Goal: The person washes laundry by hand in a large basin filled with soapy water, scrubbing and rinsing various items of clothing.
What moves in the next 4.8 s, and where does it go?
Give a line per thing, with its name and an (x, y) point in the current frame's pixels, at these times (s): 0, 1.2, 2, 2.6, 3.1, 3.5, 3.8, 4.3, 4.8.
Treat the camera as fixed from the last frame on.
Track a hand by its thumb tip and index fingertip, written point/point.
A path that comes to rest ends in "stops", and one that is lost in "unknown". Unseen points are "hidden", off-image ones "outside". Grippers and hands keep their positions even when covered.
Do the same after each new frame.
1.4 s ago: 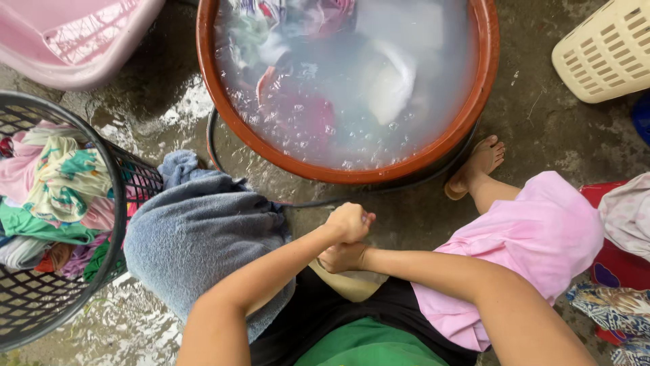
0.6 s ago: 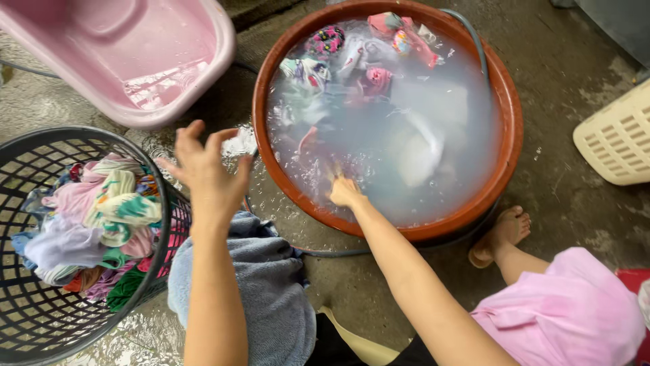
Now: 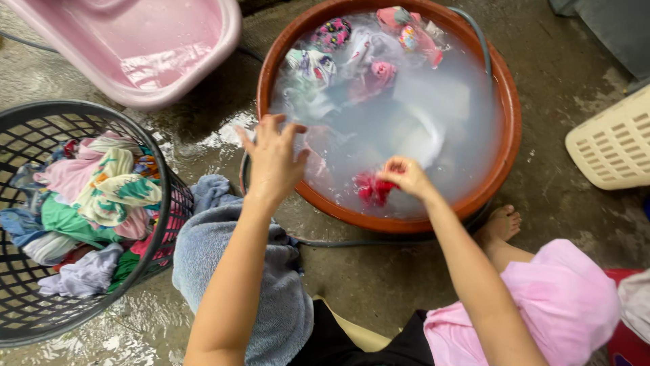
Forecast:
red garment: (374, 188) (355, 187) (372, 194) (384, 180) (396, 180) (405, 200) (417, 210) (409, 212) (410, 195)
left hand: (306, 155)/(302, 132) (351, 187)/(341, 183) (356, 201)/(355, 187) (394, 178)/(398, 160) (396, 202)/(383, 144) (413, 215)/(419, 185) (414, 243)/(433, 215) (402, 233)/(397, 224) (410, 230)/(408, 223)
right hand: (378, 176)/(384, 176) (357, 180)/(371, 166) (388, 198)/(382, 185) (392, 173)/(386, 150) (399, 179)/(396, 169) (431, 177)/(415, 178) (420, 191)/(408, 194) (398, 198)/(418, 210) (412, 169)/(427, 170)

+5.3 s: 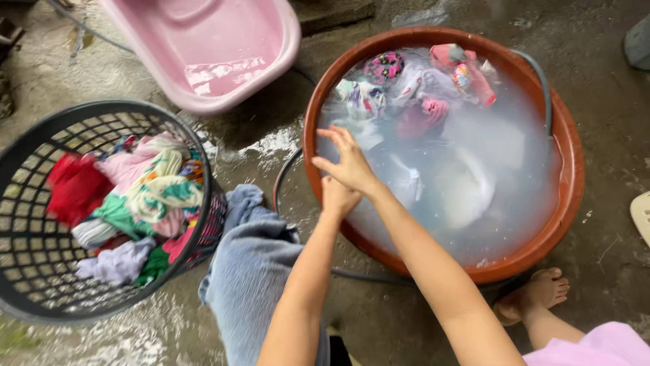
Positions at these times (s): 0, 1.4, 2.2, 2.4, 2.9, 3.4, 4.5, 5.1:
darker teal garment: hidden (351, 101) (367, 173) (372, 188) (381, 209) (397, 196) (396, 228) hidden
left hand: (358, 188)/(359, 183) (344, 187)/(343, 188) (349, 187)/(346, 185) (354, 187)/(347, 182) (359, 189)/(357, 191) (385, 240)/(385, 217) (376, 237)/(378, 221) unknown
right hand: (315, 163)/(320, 126) (356, 145)/(361, 129) (370, 150)/(371, 127) (380, 180)/(377, 171) (393, 197)/(393, 187) (394, 221)/(406, 209) (408, 247)/(405, 221) (617, 249)/outside

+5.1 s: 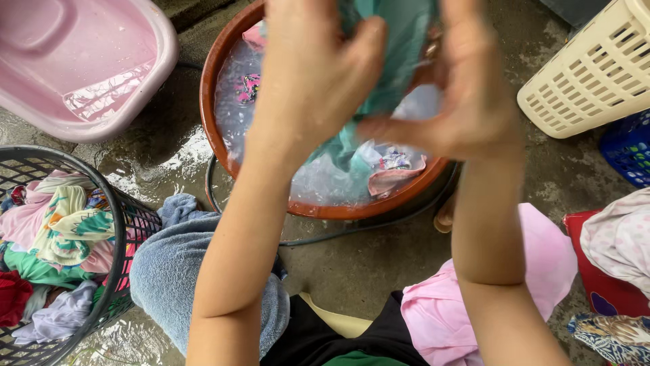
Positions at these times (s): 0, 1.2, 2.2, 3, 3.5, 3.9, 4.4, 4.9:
darker teal garment: (381, 61) (352, 199) (334, 241) (13, 228) (50, 311) stops
light turquoise garment: (357, 168) (357, 168) (357, 168) (343, 169) (341, 143) (318, 143) (313, 155) (329, 152)
right hand: (379, 99)/(396, 8) (361, 193)/(350, 193) (316, 259)/(317, 259) (346, 184)/(353, 155) (355, 110)/(353, 108) (366, 129)/(364, 117) (325, 172)/(325, 167) (347, 140)/(360, 116)

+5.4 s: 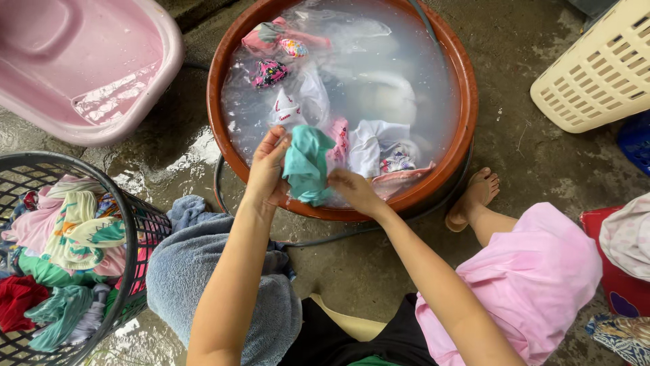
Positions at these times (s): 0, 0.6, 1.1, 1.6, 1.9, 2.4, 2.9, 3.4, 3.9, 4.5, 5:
light turquoise garment: (308, 163) (309, 137) (325, 152) (360, 148) (339, 163) (335, 178) (410, 82) (335, 174) (345, 183) (339, 201) (341, 242)
left hand: (286, 137)/(282, 132) (281, 128)/(269, 95) (339, 199)/(327, 174) (294, 143)/(300, 136) (319, 176)/(323, 145) (319, 182)/(313, 164) (347, 85)/outside (343, 198)/(336, 148) (345, 191)/(338, 160) (314, 159)/(322, 172) (356, 221)/(353, 236)
right hand: (331, 185)/(328, 181) (332, 174)/(332, 165) (354, 177)/(356, 164) (428, 145)/(412, 138) (349, 185)/(352, 139) (357, 187)/(353, 167) (422, 120)/outside (337, 167)/(332, 157) (364, 183)/(350, 183) (358, 184)/(343, 185) (321, 274)/(324, 272)

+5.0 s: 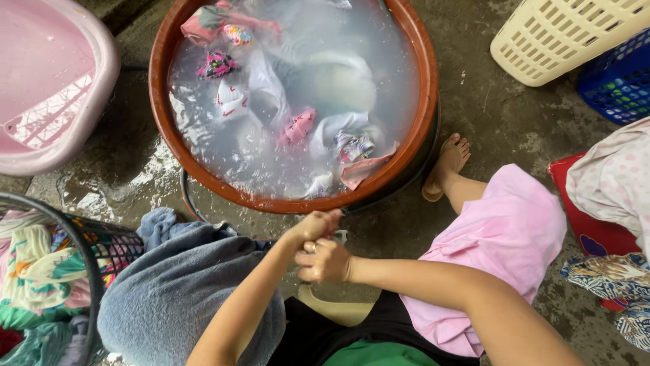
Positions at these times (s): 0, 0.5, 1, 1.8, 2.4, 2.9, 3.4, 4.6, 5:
light turquoise garment: (323, 236) (275, 205) (80, 357) stops
white patterned garment: (354, 146) (354, 146) (321, 161) (328, 142) (301, 99) (290, 139) (292, 149) (314, 137) (306, 128)
left hand: (336, 212)/(335, 227) (258, 184)/(260, 186) (203, 173)/(188, 155) (264, 143)/(268, 144) (282, 154)/(279, 135) (284, 180)/(284, 167) (250, 152)/(262, 149) (246, 131)/(261, 94) outside
right hand: (304, 273)/(308, 270) (296, 225)/(276, 220) (317, 131)/(317, 134) (332, 174)/(335, 160) outside (314, 167)/(313, 156) (327, 123)/(335, 121) (361, 95)/(347, 78) (316, 145)/outside

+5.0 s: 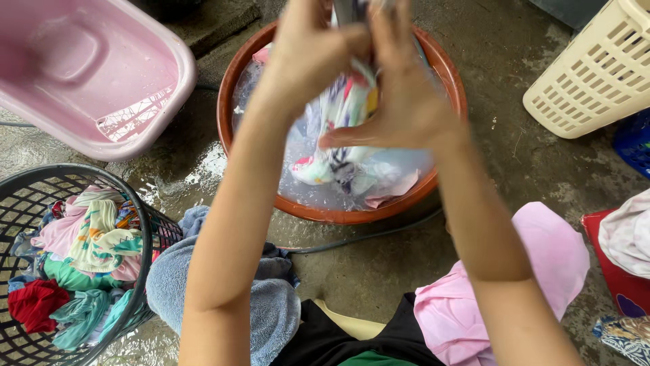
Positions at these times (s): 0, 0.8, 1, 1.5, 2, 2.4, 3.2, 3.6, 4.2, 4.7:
white patterned garment: (338, 117) (417, 120) (361, 167) (325, 189) (343, 210) (332, 263) (34, 197) (93, 235) stops
left hand: (356, 27)/outside (331, 144)/(322, 116) (342, 154)/(337, 127) (307, 173)/(304, 165) (317, 180)/(335, 185) (354, 228)/(355, 237) (127, 145)/(123, 151) (290, 159)/(284, 146) (306, 142)/(303, 136) (286, 159)/(291, 154)
right hand: (343, 136)/(361, 18) (523, 94)/(518, 89) (407, 175)/(388, 174) (348, 190)/(333, 187) (352, 192)/(355, 198) (316, 280)/(320, 279) (329, 187)/(319, 169) (326, 129)/(328, 130) (377, 107)/(381, 98) (355, 169)/(361, 159)

